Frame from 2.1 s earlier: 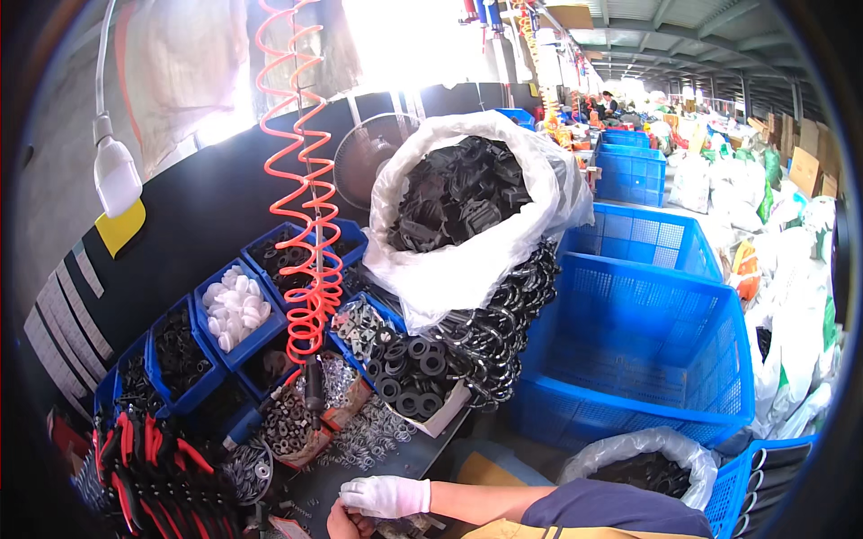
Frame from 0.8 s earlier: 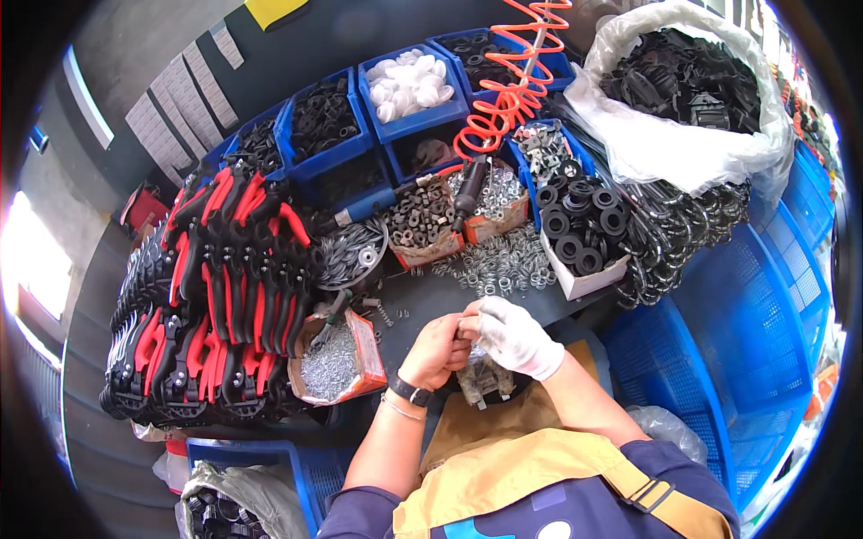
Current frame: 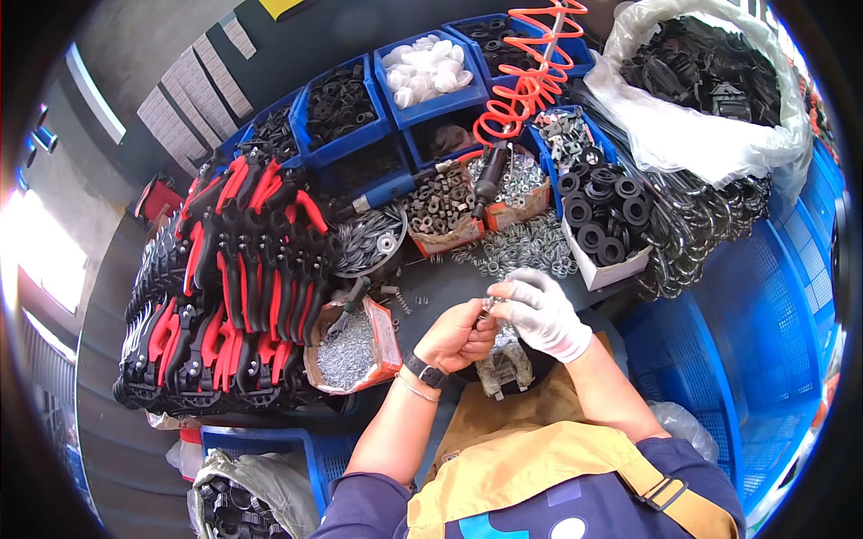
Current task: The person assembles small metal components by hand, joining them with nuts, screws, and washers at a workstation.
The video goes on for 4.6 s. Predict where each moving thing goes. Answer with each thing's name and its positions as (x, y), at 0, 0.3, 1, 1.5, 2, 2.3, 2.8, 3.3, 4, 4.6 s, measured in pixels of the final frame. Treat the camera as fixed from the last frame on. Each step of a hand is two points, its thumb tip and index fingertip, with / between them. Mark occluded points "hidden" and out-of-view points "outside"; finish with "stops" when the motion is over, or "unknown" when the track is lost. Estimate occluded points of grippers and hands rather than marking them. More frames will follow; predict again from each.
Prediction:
small tangle of metal springs: (489, 306) (482, 298) (495, 276) (467, 273) (496, 270) (485, 268) (484, 284) hidden hidden (495, 251)
left hand: (488, 297)/(478, 324) (475, 281)/(472, 309) (489, 285)/(490, 262) (462, 270)/(470, 286) (491, 278)/(490, 258) (481, 269)/(478, 257) (486, 279)/(482, 305) (467, 256)/(474, 272) (510, 260)/(508, 244) (493, 269)/(491, 260)
right hand: (505, 312)/(495, 308) (506, 321)/(499, 315) (496, 263)/(492, 270) (488, 280)/(492, 270) (496, 253)/(495, 273) (493, 264)/(490, 268) (495, 295)/(485, 286) (504, 254)/(503, 245) (529, 209)/(525, 201) (503, 245)/(500, 245)

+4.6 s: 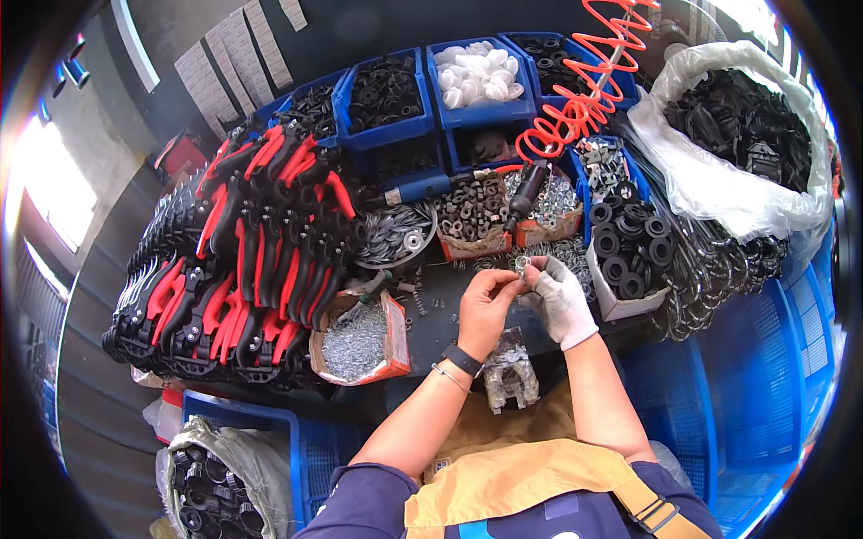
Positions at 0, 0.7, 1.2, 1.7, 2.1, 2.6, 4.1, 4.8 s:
small tangle of metal springs: (522, 268) (513, 284) (512, 302) (530, 307) (515, 335) (510, 336) (515, 334) hidden
left hand: (517, 285)/(516, 275) (504, 296)/(502, 294) (502, 306)/(499, 301) (473, 333)/(438, 293) (439, 295)/(433, 272) (438, 277)/(437, 272) (474, 281)/(464, 262) (529, 266)/(506, 249)
right hand: (532, 263)/(527, 263) (523, 283)/(516, 276) (519, 302)/(516, 286) (525, 306)/(525, 300) (508, 337)/(508, 329) (505, 338)/(504, 330) (509, 340)/(509, 332) (556, 333)/(555, 322)

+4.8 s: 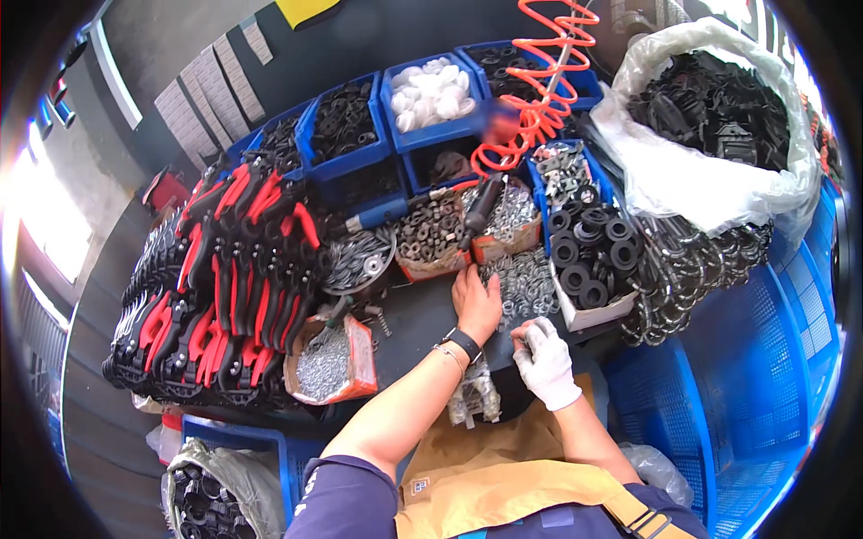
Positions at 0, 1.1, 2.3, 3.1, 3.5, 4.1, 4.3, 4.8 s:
small tangle of metal springs: hidden (515, 313) (460, 346) (456, 339) (457, 339) (467, 338) (468, 342) (471, 344)
left hand: (494, 279)/(472, 264) (498, 305)/(485, 278) (448, 346)/(428, 315) (450, 330)/(432, 304) (453, 336)/(439, 311) (456, 344)/(457, 334) (454, 348)/(456, 337) (462, 355)/(464, 345)
right hand: (520, 345)/(518, 335) (525, 308)/(521, 305) (468, 341)/(462, 336) (461, 331)/(467, 317) (468, 352)/(465, 338) (475, 332)/(471, 329) (475, 334)/(469, 335) (477, 335)/(473, 336)

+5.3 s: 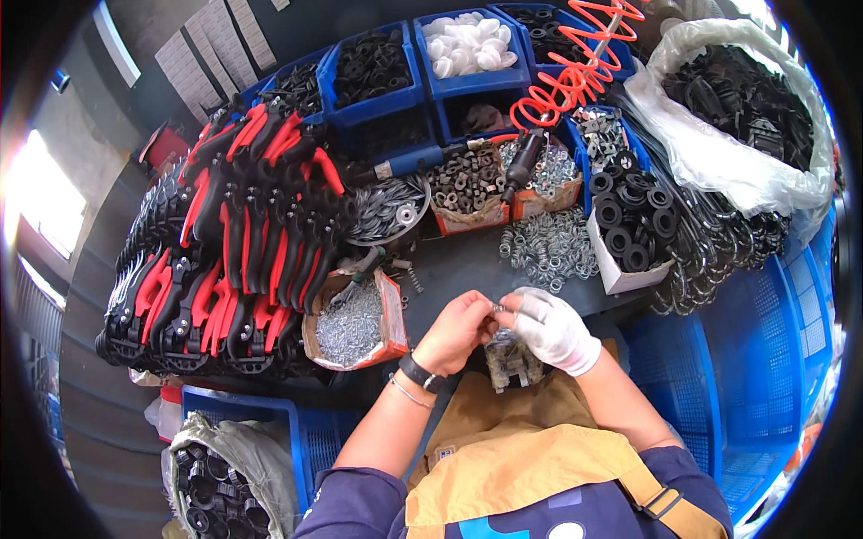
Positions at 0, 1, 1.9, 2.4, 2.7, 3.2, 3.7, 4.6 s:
small tangle of metal springs: (496, 309) (509, 302) (545, 217) (541, 231) (546, 223) (553, 212) (543, 210) hidden
left hand: (489, 302)/(492, 309) (503, 281)/(506, 295) (539, 226)/(541, 213) (537, 221)/(539, 235) (539, 220)/(546, 234) (538, 226)/(529, 224) (540, 216)/(536, 202) (549, 228)/(543, 248)
right hand: (517, 327)/(505, 315) (525, 319)/(517, 309) (554, 221)/(551, 216) (551, 247)/(551, 238) (541, 285)/(536, 281) (559, 218)/(560, 209) (555, 210)/(554, 208) (551, 257)/(547, 247)

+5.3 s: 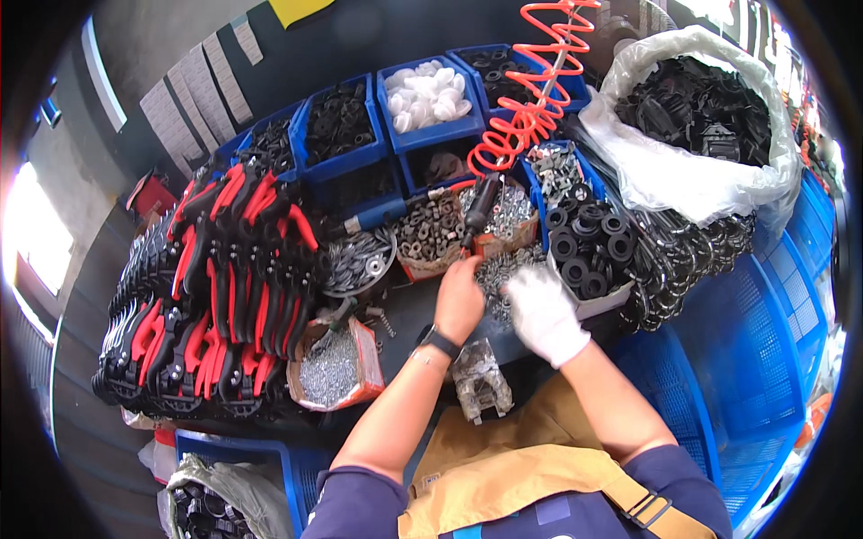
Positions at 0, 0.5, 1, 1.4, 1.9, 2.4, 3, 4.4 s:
large pile of silver springs: (506, 279) (512, 274) (531, 272) (513, 277) stops
left hand: (472, 279)/(478, 258) (479, 274)/(462, 258) (504, 281)/(492, 262) (362, 196)/(367, 193) (395, 187)/(392, 180) (403, 182)/(401, 181) (367, 171)/(371, 174) (444, 324)/(461, 299)
right hand: (517, 301)/(515, 294) (494, 322)/(488, 306) (511, 327)/(509, 310) (502, 329)/(498, 309) (512, 337)/(507, 317) (511, 334)/(507, 317) (506, 340)/(503, 326) (508, 324)/(508, 315)

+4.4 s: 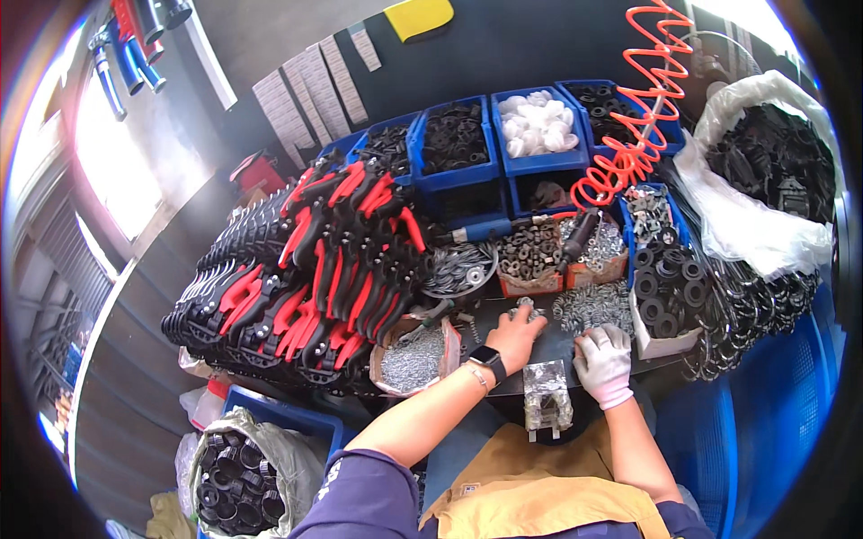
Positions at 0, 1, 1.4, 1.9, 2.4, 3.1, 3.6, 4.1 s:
left hand: (524, 342)/(544, 322) (483, 225)/(480, 224) (499, 235)/(491, 234) (493, 241)/(490, 242) (487, 243)/(480, 248) (496, 237)/(488, 237) (476, 242)/(470, 243) (477, 233)/(472, 226)
right hand: (581, 352)/(583, 342) (561, 370)/(558, 357) (560, 373)/(557, 360) (561, 371)/(559, 356) (557, 370)/(555, 356) (548, 373)/(550, 358) (545, 374)/(548, 356) (552, 366)/(556, 355)

